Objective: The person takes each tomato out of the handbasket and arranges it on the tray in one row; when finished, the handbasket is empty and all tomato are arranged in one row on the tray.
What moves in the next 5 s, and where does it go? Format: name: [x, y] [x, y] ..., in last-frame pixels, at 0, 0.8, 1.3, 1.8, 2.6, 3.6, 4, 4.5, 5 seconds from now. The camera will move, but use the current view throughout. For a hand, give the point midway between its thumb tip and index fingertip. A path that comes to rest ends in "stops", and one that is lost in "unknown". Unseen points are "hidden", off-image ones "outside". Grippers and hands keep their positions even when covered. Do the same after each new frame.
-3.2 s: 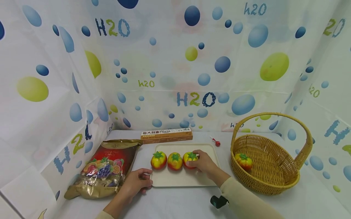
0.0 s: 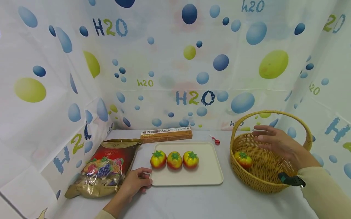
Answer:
red and yellow tomato: [243, 160] [243, 160] [243, 160] [243, 161] [245, 153] [246, 148] [242, 146] [234, 143] [223, 142]
right hand: [252, 132] [240, 146] [238, 153] [238, 157] [239, 149] [241, 144] [237, 142] [229, 139] [218, 138]

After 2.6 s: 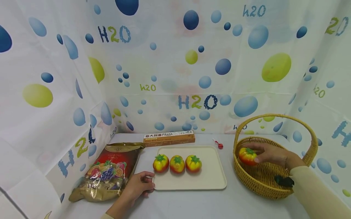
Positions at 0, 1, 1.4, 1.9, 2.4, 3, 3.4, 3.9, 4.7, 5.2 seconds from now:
red and yellow tomato: [248, 156] [249, 152] [245, 149] [237, 147] [225, 145] [216, 147] [212, 153] [210, 161] [210, 165] [209, 166]
right hand: [243, 153] [245, 148] [240, 145] [232, 142] [221, 142] [211, 144] [207, 150] [205, 159] stops

